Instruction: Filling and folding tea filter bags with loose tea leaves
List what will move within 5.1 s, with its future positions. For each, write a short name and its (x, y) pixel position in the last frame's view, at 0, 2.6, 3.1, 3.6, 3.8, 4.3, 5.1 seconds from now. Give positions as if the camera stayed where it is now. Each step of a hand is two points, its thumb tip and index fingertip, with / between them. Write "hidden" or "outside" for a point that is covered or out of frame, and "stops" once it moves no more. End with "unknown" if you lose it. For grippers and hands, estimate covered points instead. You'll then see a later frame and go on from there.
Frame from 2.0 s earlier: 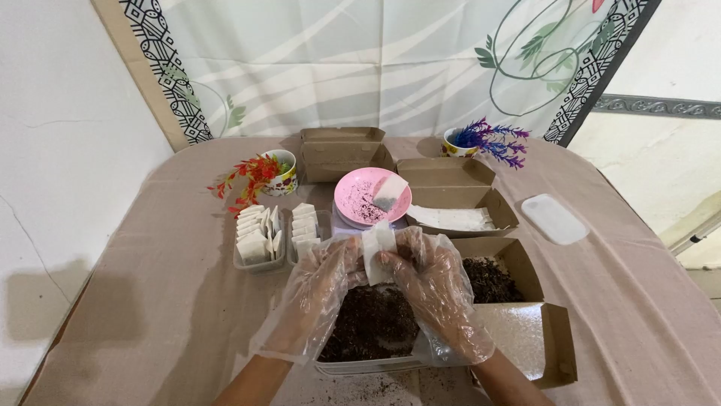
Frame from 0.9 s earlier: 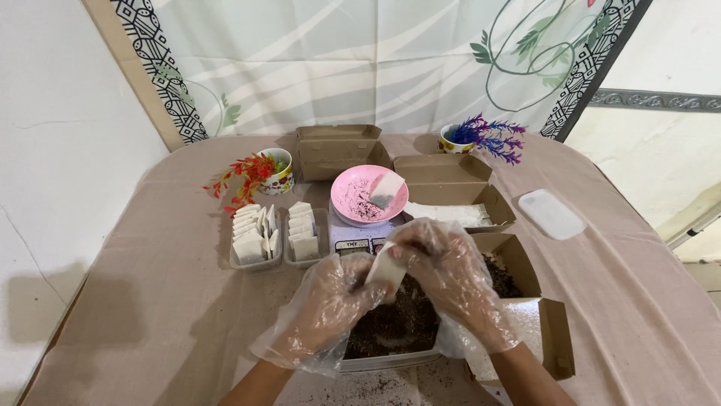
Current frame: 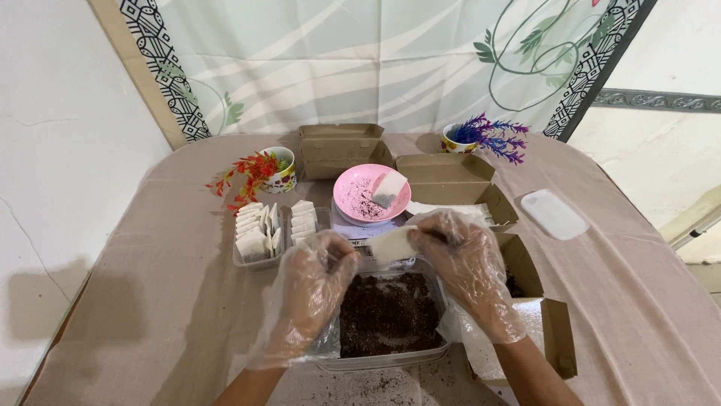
white tea filter bag: (393, 246) (375, 248) (370, 265) (378, 294) (379, 291) (373, 267) (372, 273)
left hand: (360, 258)/(364, 262) (322, 268)/(356, 246) (307, 251)/(357, 252) (369, 272)/(370, 259) (366, 266)/(368, 250) (342, 260)/(357, 255) (341, 253)/(367, 255)
right hand: (413, 233)/(411, 236) (379, 258)/(382, 251) (395, 237)/(374, 233) (373, 274)/(371, 270) (374, 265)/(372, 267) (388, 249)/(387, 250) (382, 260)/(382, 255)

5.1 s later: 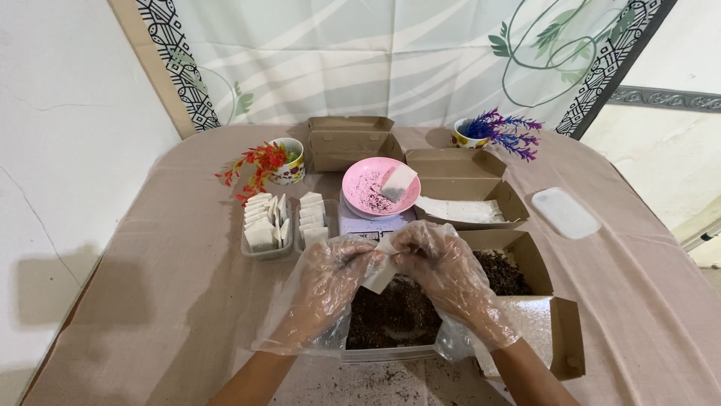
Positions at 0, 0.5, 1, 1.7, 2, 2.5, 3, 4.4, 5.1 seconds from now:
white tea filter bag: (382, 267) (385, 256) (387, 253) (394, 248) (393, 248) (390, 248) (376, 240) (381, 259) (391, 273)
left hand: (351, 246)/(377, 249) (380, 256)/(380, 256) (379, 263)/(388, 260) (352, 251)/(371, 250) (349, 244)/(373, 247) (376, 253)/(385, 247) (357, 244)/(361, 244) (364, 255)/(364, 264) (370, 274)/(373, 274)
right hand: (392, 254)/(393, 250) (396, 244)/(390, 241) (393, 261)/(392, 252) (390, 264)/(390, 261) (386, 264)/(386, 268) (387, 259)/(386, 244) (422, 256)/(412, 282) (415, 282)/(408, 270) (417, 276)/(403, 271)

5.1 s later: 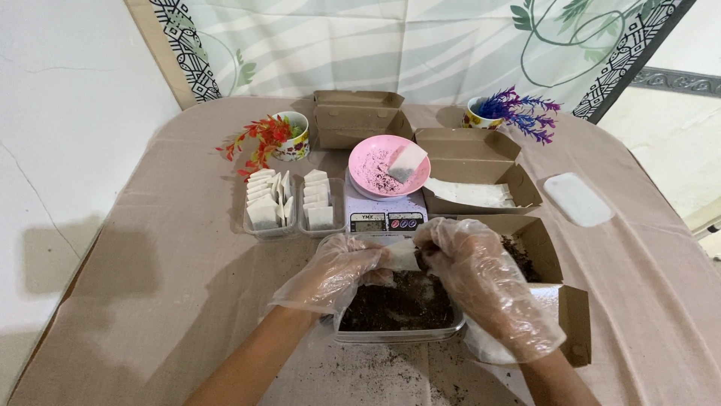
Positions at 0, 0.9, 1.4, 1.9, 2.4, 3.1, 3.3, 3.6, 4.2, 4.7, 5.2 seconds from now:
white tea filter bag: (399, 255) (388, 239) (396, 249) (397, 253) (400, 244) (407, 240) (404, 239) (406, 237) (387, 230) (394, 235) (388, 232)
left hand: (377, 256)/(380, 255) (371, 239)/(373, 242) (383, 245)/(385, 252) (384, 253)/(388, 253) (379, 239)/(384, 240) (388, 253)/(393, 251) (392, 256)/(398, 256) (415, 265)/(412, 248) (373, 241)/(379, 233) (378, 237)/(375, 234) (404, 255)/(388, 240)
right hand: (427, 260)/(413, 253) (393, 290)/(394, 281) (428, 260)/(416, 247) (420, 254)/(408, 245) (418, 272)/(409, 241) (407, 242)/(414, 229) (401, 254)/(409, 240) (397, 247)/(405, 234) (411, 271)/(395, 265) (397, 242)/(395, 235) (399, 233)/(399, 233)

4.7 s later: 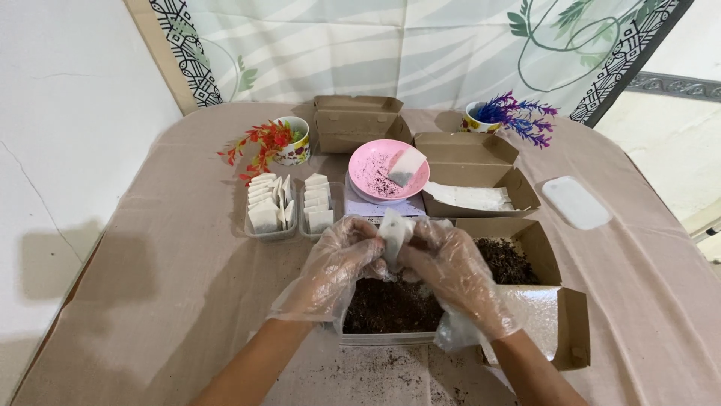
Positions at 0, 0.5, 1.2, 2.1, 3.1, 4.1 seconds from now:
white tea filter bag: (393, 237) (387, 233) (389, 225) (391, 235) (411, 236) (413, 263)
left hand: (378, 239)/(374, 236) (403, 255)/(388, 241) (382, 233)/(373, 230) (396, 248)/(388, 247) (400, 246)/(398, 232) (373, 229)/(372, 229)
right hand: (397, 243)/(394, 236) (398, 234)/(398, 234) (408, 225)/(404, 220) (395, 235)/(387, 225) (414, 231)/(408, 236) (414, 247)/(414, 250)

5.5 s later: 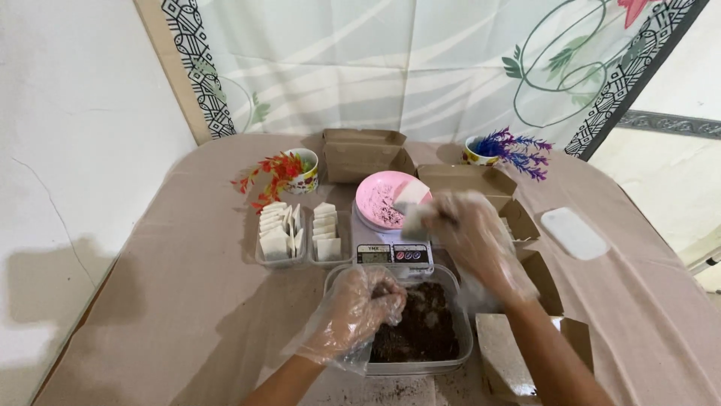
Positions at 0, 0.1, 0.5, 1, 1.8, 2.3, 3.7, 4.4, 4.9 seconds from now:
white tea filter bag: (416, 221) (403, 199) (371, 180) stops
white tea filter bag: (411, 195) (410, 196) (407, 197) (404, 198) (393, 185) stops
empty white tea filter bag: hidden hidden hidden hidden hidden (454, 223) (451, 223) (478, 190) (399, 257)
left hand: (400, 299)/(401, 304) (395, 300)/(402, 304) (394, 289)/(396, 291) (394, 285)/(393, 291) (380, 269)/(388, 280) (390, 256)/(404, 287) (392, 263)/(401, 277) (408, 278)/(406, 259) (395, 261)/(398, 262)
right hand: (427, 211)/(432, 224) (412, 191)/(415, 198) (373, 169)/(371, 178) (398, 202)/(408, 194) (412, 254)/(403, 259) (472, 225)/(472, 224) (469, 215)/(467, 222) (492, 206)/(490, 202) (409, 266)/(409, 262)

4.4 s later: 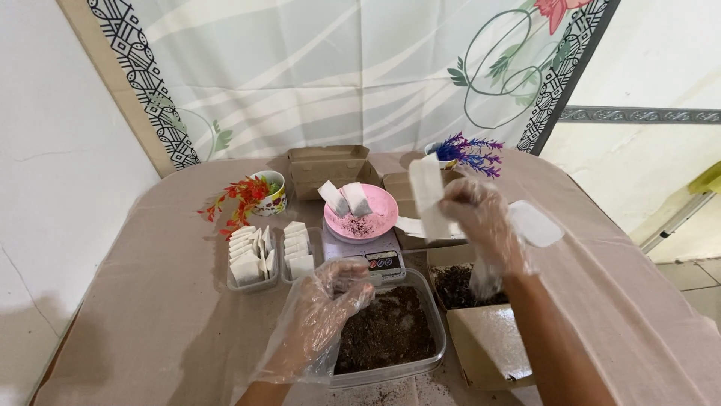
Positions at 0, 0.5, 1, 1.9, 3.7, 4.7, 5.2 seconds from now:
empty white tea filter bag: (429, 196) (360, 267) (343, 266) (358, 271) (359, 275) (375, 303) (374, 274)
left hand: (370, 286)/(368, 268) (357, 271)/(361, 272) (289, 279)/(330, 263) (331, 274)/(340, 266) (359, 265)/(356, 278) (375, 297)/(377, 301) (353, 288)/(350, 275)
right hand: (444, 209)/(441, 206) (369, 274)/(370, 271) (380, 299)/(387, 301) (359, 283)/(361, 272) (369, 278)/(372, 277) (376, 281)/(375, 289) (382, 266)/(382, 263)

